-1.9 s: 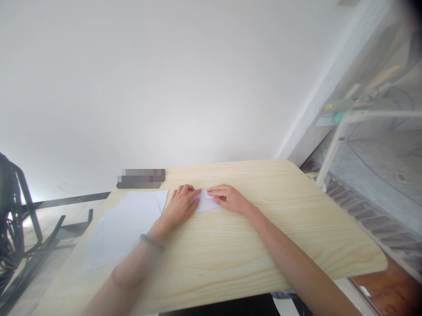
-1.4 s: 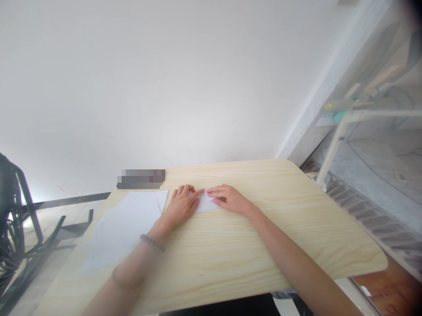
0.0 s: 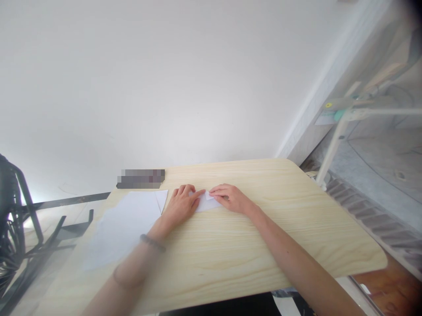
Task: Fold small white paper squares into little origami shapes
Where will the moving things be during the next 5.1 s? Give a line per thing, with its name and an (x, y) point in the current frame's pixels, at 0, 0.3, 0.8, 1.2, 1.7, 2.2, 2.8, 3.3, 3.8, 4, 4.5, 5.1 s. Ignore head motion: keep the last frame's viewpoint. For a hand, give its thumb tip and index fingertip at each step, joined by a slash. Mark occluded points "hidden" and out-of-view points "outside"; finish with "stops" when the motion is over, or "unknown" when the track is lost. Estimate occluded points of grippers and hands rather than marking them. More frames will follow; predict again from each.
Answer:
small folded white paper: (207, 201) (207, 201) (207, 201) (205, 205) (204, 205) (205, 211) (205, 215) (205, 213) (205, 217) (205, 216) (204, 213) (204, 209)
left hand: (199, 200)/(206, 191) (199, 199)/(206, 191) (199, 199)/(207, 191) (199, 198)/(202, 195) (200, 198)/(202, 190) (202, 198)/(202, 200) (205, 200)/(205, 204) (204, 198)/(205, 204) (204, 200)/(206, 204) (205, 199)/(205, 204) (205, 198)/(204, 203) (201, 195)/(202, 201)
right hand: (216, 197)/(208, 197) (217, 199)/(209, 199) (220, 200)/(211, 201) (215, 200)/(210, 201) (215, 203)/(207, 203) (212, 199)/(210, 199) (211, 201)/(210, 206) (212, 198)/(213, 204) (211, 201)/(210, 205) (211, 200)/(209, 204) (211, 197)/(211, 202) (214, 194)/(213, 200)

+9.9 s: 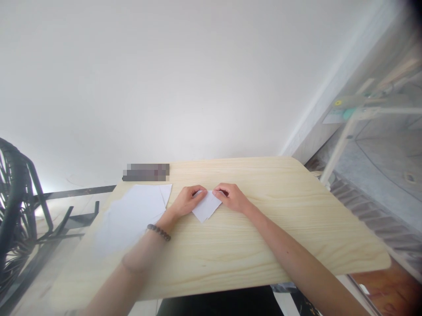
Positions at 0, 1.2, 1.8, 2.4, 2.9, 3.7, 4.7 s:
small folded white paper: (206, 206) (206, 206) (207, 208) (209, 202) (209, 186) stops
left hand: (206, 193)/(207, 198) (206, 193)/(208, 195) (208, 194)/(205, 198) (200, 195)/(208, 192) (198, 194)/(207, 186) (205, 198)/(209, 190) (204, 199)/(209, 195)
right hand: (216, 193)/(215, 197) (215, 194)/(215, 198) (215, 193)/(214, 198) (219, 188)/(219, 181) (211, 203)/(208, 196) (219, 186)/(218, 189) (219, 191)/(218, 192)

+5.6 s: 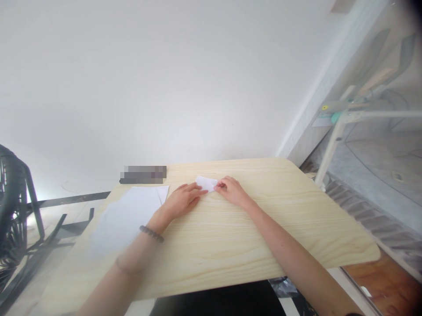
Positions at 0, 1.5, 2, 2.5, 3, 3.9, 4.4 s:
right hand: (215, 188)/(218, 189) (219, 186)/(219, 192) (218, 186)/(218, 186) (218, 186)/(219, 186) (218, 186)/(218, 186) (225, 191)/(220, 185) (213, 195)/(217, 186)

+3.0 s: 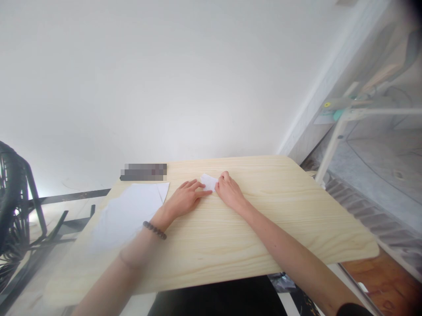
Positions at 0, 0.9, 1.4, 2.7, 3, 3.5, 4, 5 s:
right hand: (218, 184)/(219, 183) (225, 188)/(221, 182) (213, 192)/(218, 183) (223, 189)/(221, 181) (228, 188)/(223, 182) (219, 188)/(219, 186) (215, 192)/(216, 184) (215, 192)/(215, 184)

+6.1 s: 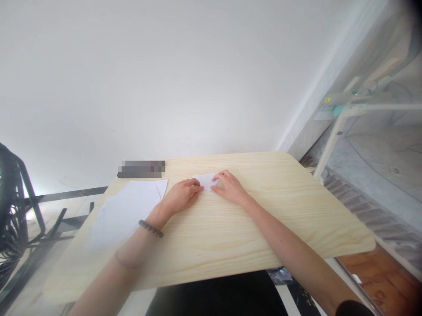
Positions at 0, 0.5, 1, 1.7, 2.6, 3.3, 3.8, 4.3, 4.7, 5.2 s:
left hand: (200, 193)/(206, 190) (200, 193)/(206, 190) (199, 193)/(206, 190) (201, 189)/(200, 188) (200, 189)/(204, 176) (201, 189)/(206, 184) (202, 190)/(207, 186) (198, 186)/(196, 189) (198, 188)/(198, 178) (195, 182)/(194, 181)
right hand: (214, 188)/(213, 181) (214, 188)/(213, 181) (212, 189)/(211, 182) (215, 184)/(213, 175) (213, 187)/(211, 177) (212, 188)/(210, 187) (211, 188)/(210, 189) (219, 184)/(221, 188) (211, 190)/(213, 180) (211, 190)/(211, 174)

